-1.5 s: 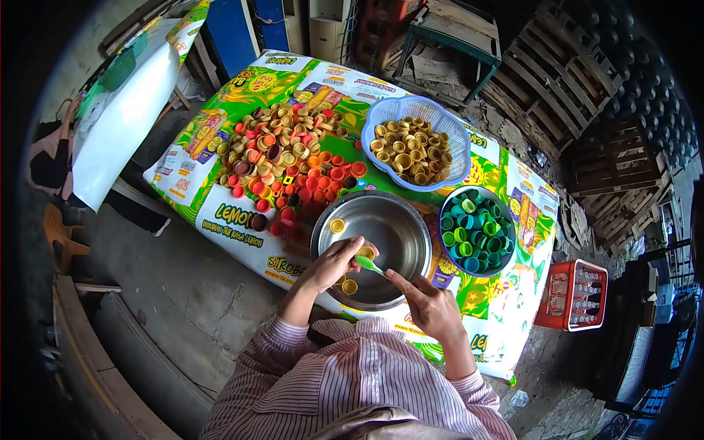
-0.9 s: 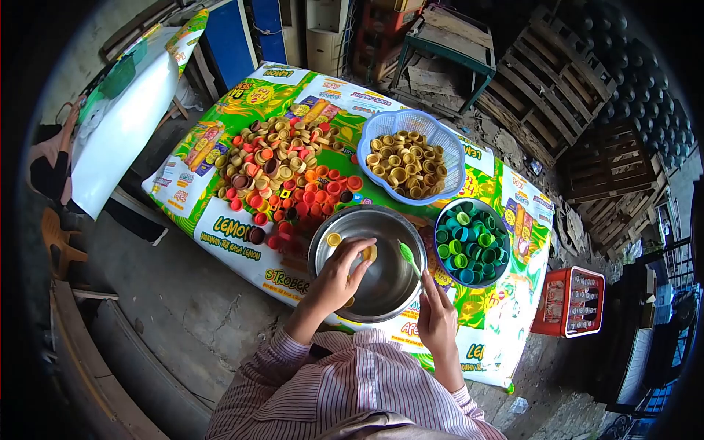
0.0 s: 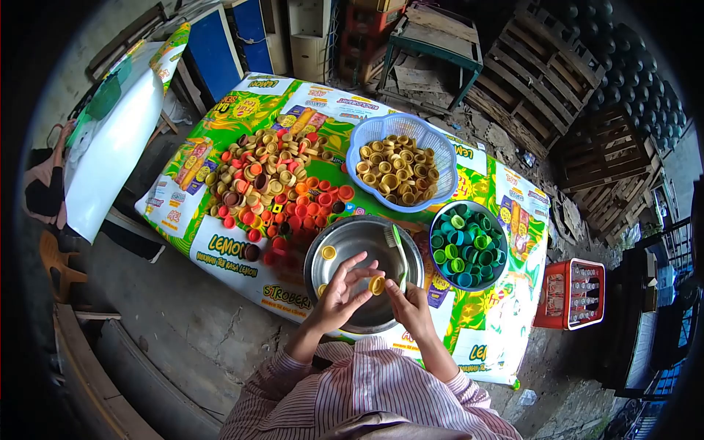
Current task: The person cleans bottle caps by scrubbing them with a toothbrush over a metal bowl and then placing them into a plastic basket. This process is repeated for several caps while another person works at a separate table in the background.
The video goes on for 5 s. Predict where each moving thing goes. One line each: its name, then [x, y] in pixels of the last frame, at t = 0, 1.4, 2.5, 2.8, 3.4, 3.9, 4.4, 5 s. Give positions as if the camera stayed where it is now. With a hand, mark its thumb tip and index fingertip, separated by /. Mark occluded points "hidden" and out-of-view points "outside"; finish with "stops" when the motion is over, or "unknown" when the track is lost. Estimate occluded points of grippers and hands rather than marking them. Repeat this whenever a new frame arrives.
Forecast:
green and white toothbrush: [403, 260] [422, 272] [394, 273] [390, 275] [379, 288] stops
gold bottle cap: hidden hidden [369, 266] [367, 271] [361, 266] [360, 267] [364, 277] [359, 280]
left hand: [371, 293]/[366, 254] [348, 300]/[345, 272] [367, 274]/[364, 251] [362, 278]/[367, 261] [350, 271]/[361, 263] [349, 272]/[362, 262] [357, 281]/[367, 264] [361, 291]/[323, 241]
right hand: [388, 282]/[386, 300] [413, 295]/[425, 273] [403, 302]/[406, 274] [398, 306]/[398, 278] [387, 316]/[388, 288] [388, 317]/[389, 288] [392, 316]/[392, 287] [392, 317]/[389, 292]

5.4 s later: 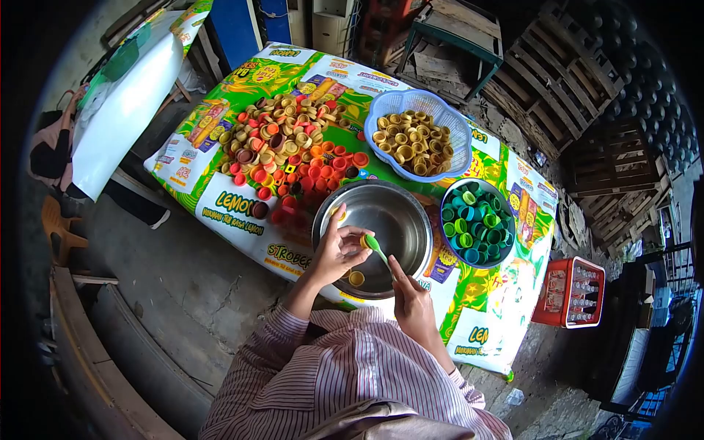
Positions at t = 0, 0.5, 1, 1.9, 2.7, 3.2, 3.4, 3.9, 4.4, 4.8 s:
green and white toothbrush: [383, 256] [387, 254] [390, 251] [386, 270] [406, 259] [420, 252] [407, 256] [409, 226] [430, 142] [440, 186]
gold bottle cap: [366, 240] [369, 236] [373, 234] [368, 251] [369, 239] [377, 227] [367, 236] [385, 251] hidden hidden
left hand: [368, 252]/[340, 202] [363, 243]/[367, 225] [365, 239]/[366, 215] [372, 238]/[374, 255] [370, 249]/[376, 235] [375, 239]/[382, 223] [366, 243]/[373, 229] [380, 261]/[376, 212] [348, 254]/[348, 226] [342, 249]/[343, 226]
right hand: [397, 285]/[396, 257] [397, 285]/[399, 255] [394, 285]/[399, 254] [409, 295]/[397, 265] [421, 286]/[418, 258] [429, 283]/[431, 254] [421, 279]/[421, 251] [392, 250]/[390, 251] [429, 157]/[437, 165] [432, 207]/[443, 188]

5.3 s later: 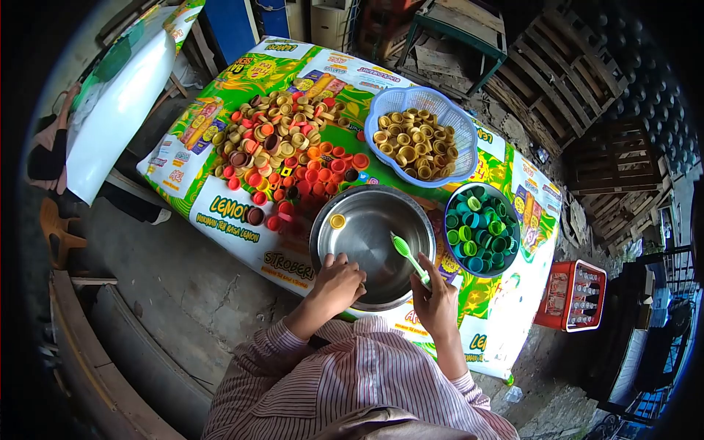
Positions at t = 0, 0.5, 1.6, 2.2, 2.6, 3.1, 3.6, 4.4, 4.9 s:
green and white toothbrush: [414, 262] [426, 263] [416, 244] [395, 251] stops
left hand: [361, 290]/[361, 282] [375, 284]/[379, 269] [380, 232]/[384, 229] [370, 232]/[380, 227] [368, 234]/[379, 227] [370, 238]/[381, 228] [380, 253]/[355, 200] [380, 251]/[357, 199] [377, 247]/[372, 211]
right hand: [415, 277]/[422, 255] [425, 278]/[431, 257] [422, 275]/[431, 244] [401, 288]/[403, 254] [401, 285]/[405, 252] [405, 282]/[408, 249] [406, 288]/[405, 257] stops

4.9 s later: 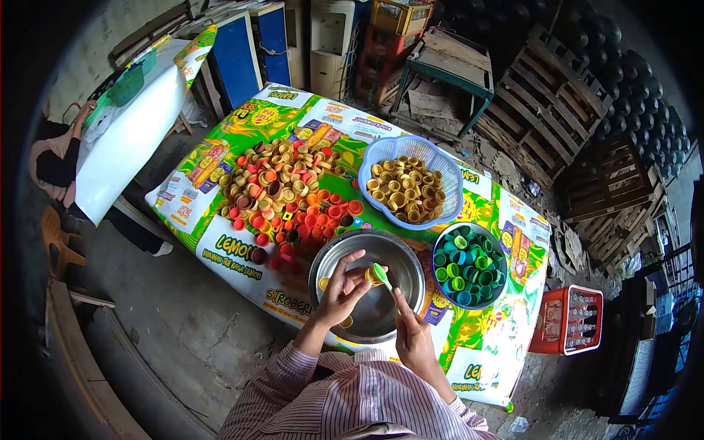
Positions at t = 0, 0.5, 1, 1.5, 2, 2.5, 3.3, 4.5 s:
green and white toothbrush: [388, 285] [387, 283] [378, 289] [383, 292] [374, 295] [388, 293] [403, 310] [418, 292]
gold bottle cap: [373, 275] [371, 272] [366, 274] [366, 279] [361, 284] [374, 280] [367, 286] [363, 282]
left hand: [369, 283]/[364, 252] [367, 282]/[372, 266] [355, 273]/[372, 267] [354, 280]/[369, 277] [347, 271]/[370, 281] [369, 261]/[383, 287] [374, 279]/[368, 286] [362, 294]/[364, 275]
right hand: [397, 319]/[397, 290] [395, 319]/[395, 287] [389, 324]/[387, 290] [390, 327]/[390, 296] [386, 327]/[384, 299] [397, 327]/[398, 299] [432, 330]/[412, 310] [428, 322]/[425, 296]

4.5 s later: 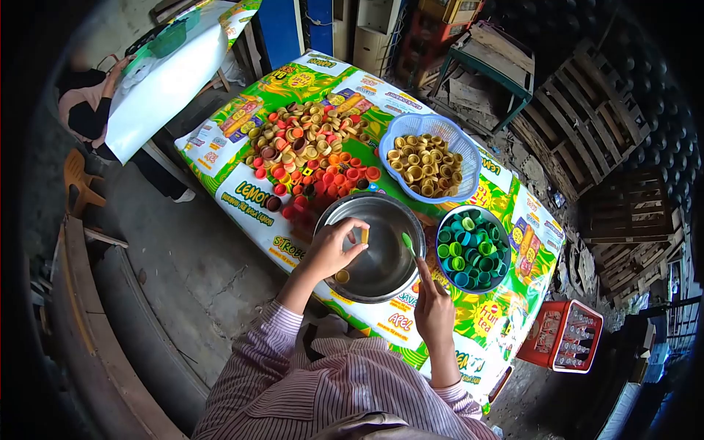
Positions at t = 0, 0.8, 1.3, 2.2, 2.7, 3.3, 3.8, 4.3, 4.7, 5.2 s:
green and white toothbrush: [415, 255] [408, 245] [427, 153] [423, 270] [421, 274] [432, 279] [434, 281] [428, 278] [425, 274] [404, 250]
gold bottle cap: [364, 235] [385, 275] hidden hidden hidden hidden hidden hidden hidden hidden
gold bottle cap: hidden hidden hidden hidden hidden [378, 234] [382, 230] [387, 225] [384, 220] [370, 226]
left hand: [362, 247]/[366, 229] [385, 285]/[384, 266] [343, 267]/[340, 246] [341, 268]/[341, 253] [358, 260]/[356, 256] [376, 237]/[379, 232] [377, 244]/[387, 229] [390, 237]/[392, 223] [387, 233]/[388, 219] [371, 236]/[370, 216]
right hand: [420, 287]/[420, 260] [388, 272]/[387, 274] [419, 173]/[428, 180] [412, 282]/[420, 265] [413, 287]/[420, 271] [421, 292]/[428, 276] [423, 296]/[430, 280] [416, 292]/[424, 279] [413, 289]/[423, 276] [402, 283]/[409, 261]

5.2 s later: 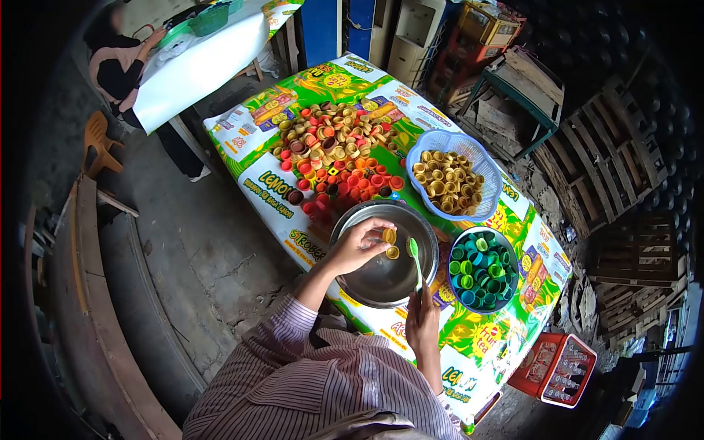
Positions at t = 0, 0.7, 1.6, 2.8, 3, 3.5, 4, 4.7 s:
green and white toothbrush: [418, 264] [405, 260] [409, 269] [403, 261] [411, 262] [397, 264] [390, 274] [427, 282]
gold bottle cap: [389, 235] [391, 248] [395, 260] [392, 242] stops
left hand: [388, 246]/[391, 226] [384, 249]/[390, 244] [384, 257]/[399, 258] [386, 250]/[393, 233] [385, 252]/[389, 232] [378, 242]/[393, 236] [385, 235]/[394, 252] [388, 254]/[396, 239]
right hand: [412, 296]/[421, 275] [404, 295]/[411, 266] [405, 305]/[415, 274] [392, 296]/[409, 269] [395, 299]/[413, 272] [384, 301]/[402, 272] [396, 312]/[401, 281] [415, 313]/[430, 288]

